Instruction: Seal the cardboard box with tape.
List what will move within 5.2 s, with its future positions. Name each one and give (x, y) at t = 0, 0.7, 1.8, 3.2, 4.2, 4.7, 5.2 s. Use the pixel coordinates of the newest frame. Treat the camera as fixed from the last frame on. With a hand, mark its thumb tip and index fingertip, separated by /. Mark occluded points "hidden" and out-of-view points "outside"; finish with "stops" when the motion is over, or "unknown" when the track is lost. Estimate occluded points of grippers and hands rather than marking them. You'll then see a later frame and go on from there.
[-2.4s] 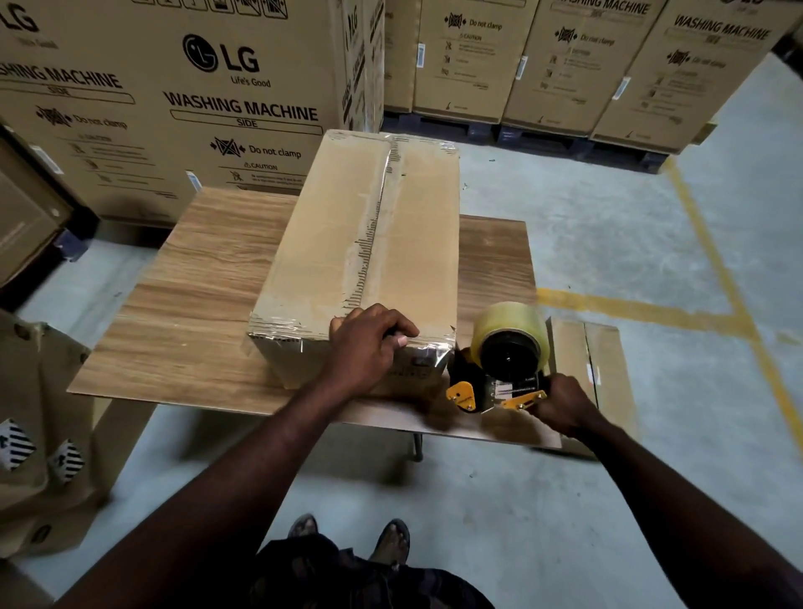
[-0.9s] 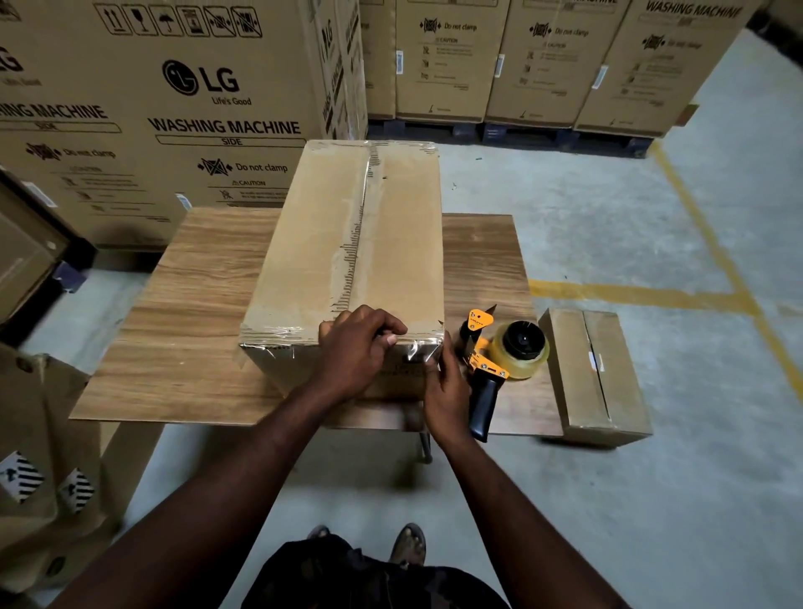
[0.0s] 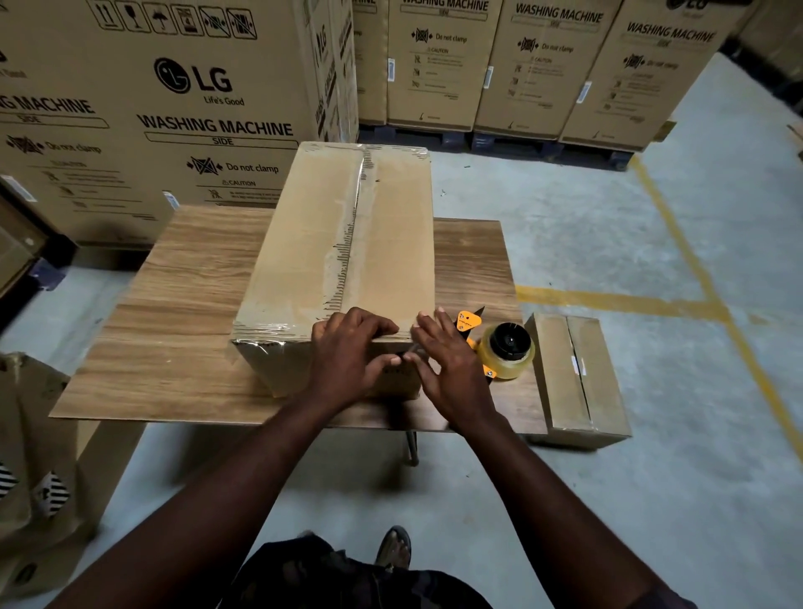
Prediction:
cardboard box with clear tape: (345, 251) (341, 248) (330, 244) (327, 241) (335, 247) stops
left hand: (394, 355)/(391, 328) (351, 355)/(351, 333) (302, 344)/(304, 328) (237, 361)/(229, 354) (246, 369)/(231, 331) (234, 362)/(223, 316) (264, 383)/(277, 319)
right hand: (417, 351)/(414, 325) (406, 352)/(408, 337) (325, 344)/(336, 333) (281, 350)/(292, 330) (247, 345)/(255, 328) (267, 364)/(271, 320) (391, 362)/(413, 321)

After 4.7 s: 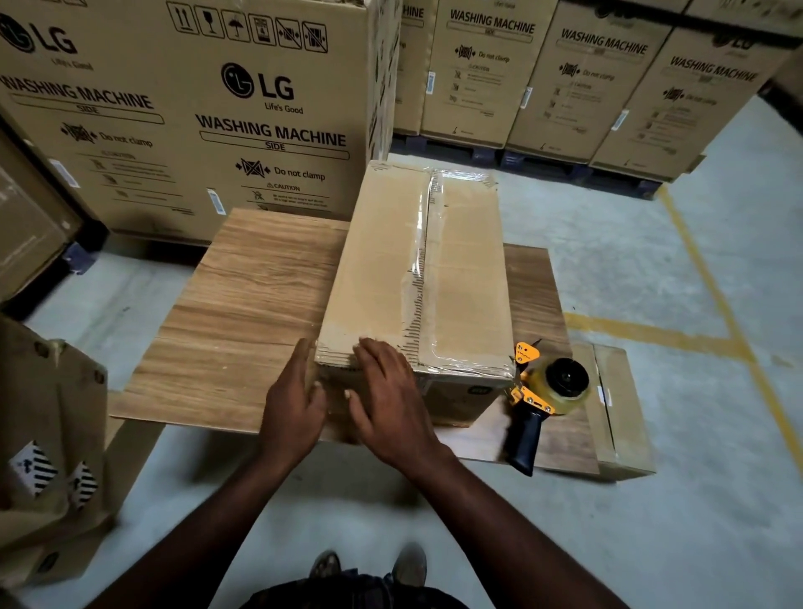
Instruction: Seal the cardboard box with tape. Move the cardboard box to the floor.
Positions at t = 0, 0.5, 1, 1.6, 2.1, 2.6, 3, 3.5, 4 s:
left hand: (315, 384)/(307, 337) (342, 407)/(360, 344) (361, 398)/(367, 351) (409, 375)/(400, 339) (423, 325)/(424, 291) (422, 256)/(429, 226) (437, 234)/(437, 203) (397, 222)/(384, 197) (371, 229)/(376, 237)
right hand: (354, 391)/(358, 347) (474, 398)/(494, 357) (477, 401)/(499, 354) (449, 396)/(451, 356) (418, 315)/(428, 286) (418, 234)/(425, 228) (415, 199)/(423, 204) (447, 223)/(469, 203) (479, 237)/(472, 258)

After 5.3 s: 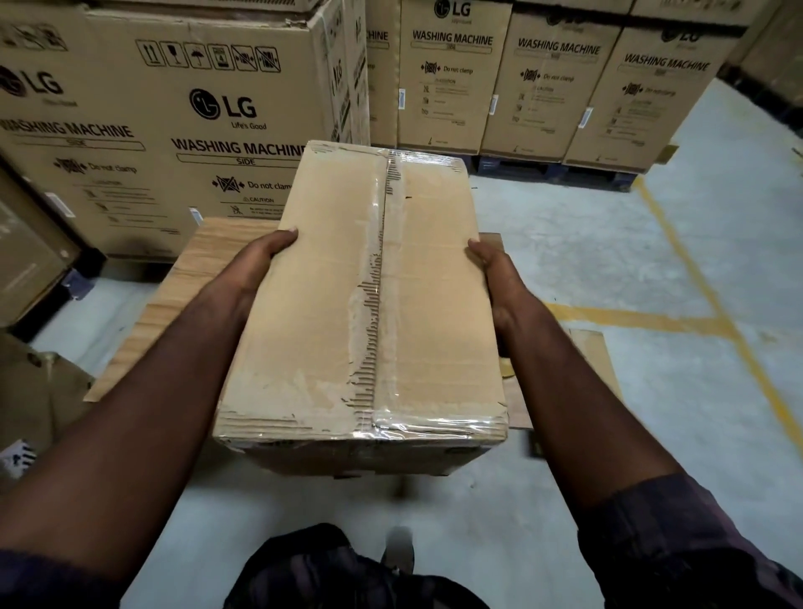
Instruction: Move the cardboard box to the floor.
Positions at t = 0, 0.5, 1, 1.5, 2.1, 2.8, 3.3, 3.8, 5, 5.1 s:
cardboard box with clear tape: (374, 291) (436, 404) (564, 528) outside outside outside (797, 338) (709, 357) (656, 385) (655, 385)
left hand: (298, 235)/(315, 244) (338, 343)/(366, 355) unknown
right hand: (463, 245)/(446, 253) (548, 336)/(520, 346) (726, 469)/(685, 483) outside outside outside outside (739, 359)/(732, 358) (686, 394)/(682, 393) (685, 394)/(682, 393)

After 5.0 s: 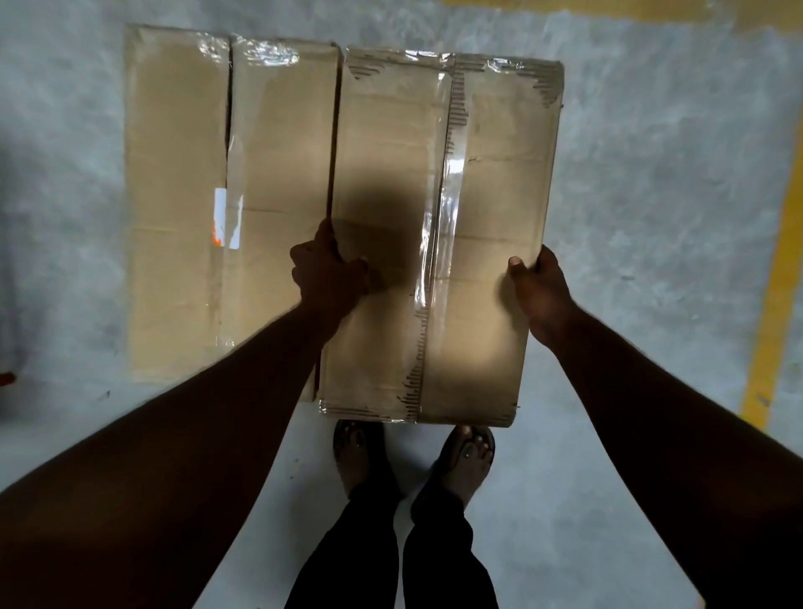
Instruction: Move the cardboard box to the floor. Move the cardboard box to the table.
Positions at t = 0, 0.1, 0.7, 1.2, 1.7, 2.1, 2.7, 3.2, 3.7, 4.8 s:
cardboard box with clear tape: (435, 239) (436, 238) (415, 269) stops
left hand: (373, 264)/(341, 224) (371, 263)/(334, 222) (345, 341)/(309, 278) unknown
right hand: (515, 259)/(521, 247) (516, 258)/(522, 247) (508, 316)/(534, 299) unknown

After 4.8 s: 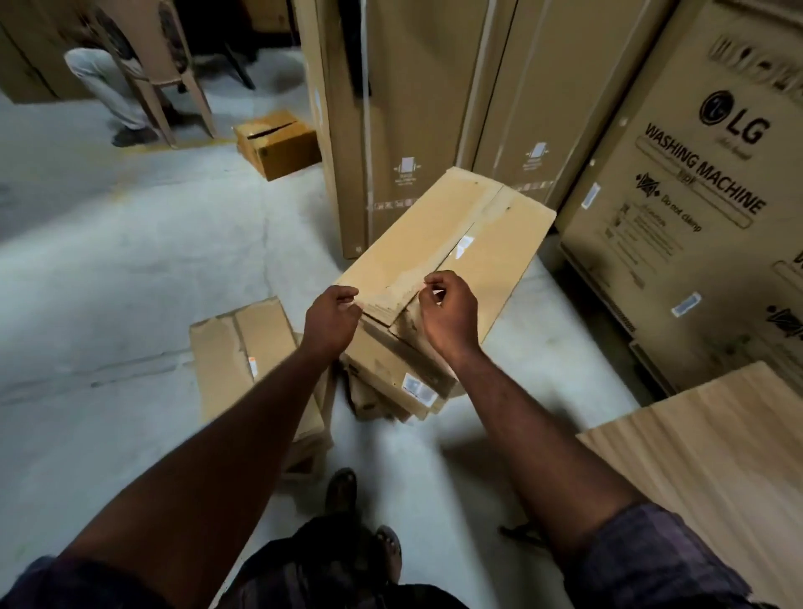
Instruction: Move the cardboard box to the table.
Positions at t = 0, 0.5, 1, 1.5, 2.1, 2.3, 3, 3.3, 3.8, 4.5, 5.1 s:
cardboard box with torn flap and white label: (445, 270) (444, 275) (446, 284) (448, 286) (496, 306) (522, 326) (699, 526) (773, 605) outside outside outside
left hand: (356, 306)/(354, 293) (394, 238)/(394, 226) (420, 228)/(413, 212) (421, 226)/(420, 212) (476, 230)/(476, 216) (505, 247)/(509, 231) (726, 450)/(723, 410) outside outside outside outside
right hand: (427, 291)/(424, 284) (487, 264)/(511, 272) (485, 257)/(502, 273) (492, 264)/(496, 277) (558, 287)/(554, 302) (594, 318)/(586, 330) outside outside outside outside outside

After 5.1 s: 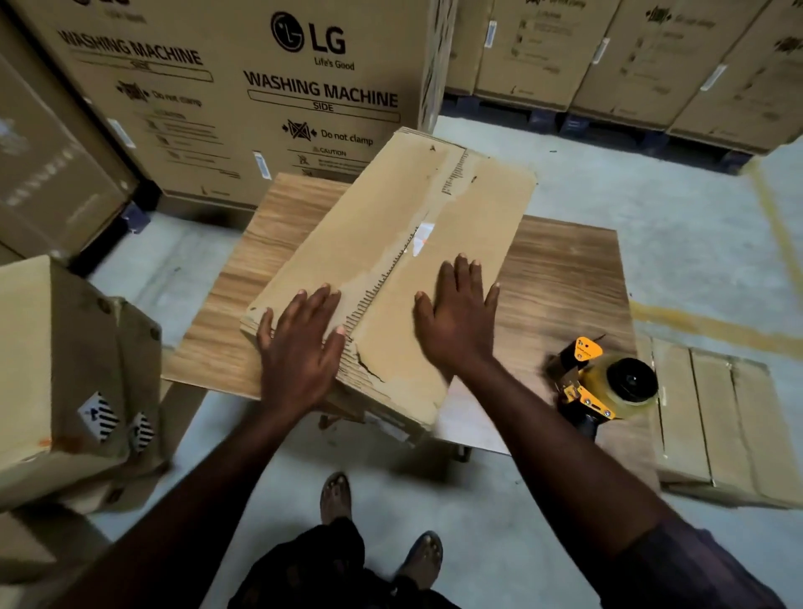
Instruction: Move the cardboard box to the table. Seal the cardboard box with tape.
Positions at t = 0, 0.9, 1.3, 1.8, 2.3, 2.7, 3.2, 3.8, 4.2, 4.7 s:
orange and black tape dispenser: (600, 389) (600, 389) (600, 389) (600, 389) (600, 389) (600, 389) (619, 386) (744, 228) (571, 128) (441, 180)
cardboard box with torn flap and white label: (391, 274) (370, 261) (385, 252) (418, 253) (426, 252) (422, 254) (431, 268) (456, 285) (467, 291) (467, 291)
left hand: (341, 329)/(338, 295) (291, 277)/(284, 239) (288, 236)/(289, 222) (328, 193)/(342, 179) (330, 180)/(320, 169) (330, 175)/(322, 170) (346, 189)/(333, 180) (378, 210)/(363, 198) (470, 130)/(503, 165) (351, 190)/(384, 200)
right hand: (423, 292)/(449, 262) (473, 188)/(520, 174) (503, 191)/(541, 199) (549, 254)/(599, 274) (603, 293)/(593, 301) (626, 417)/(615, 432) (577, 397)/(580, 408) (689, 261)/(698, 276) (540, 209)/(553, 222) (446, 223)/(450, 221)

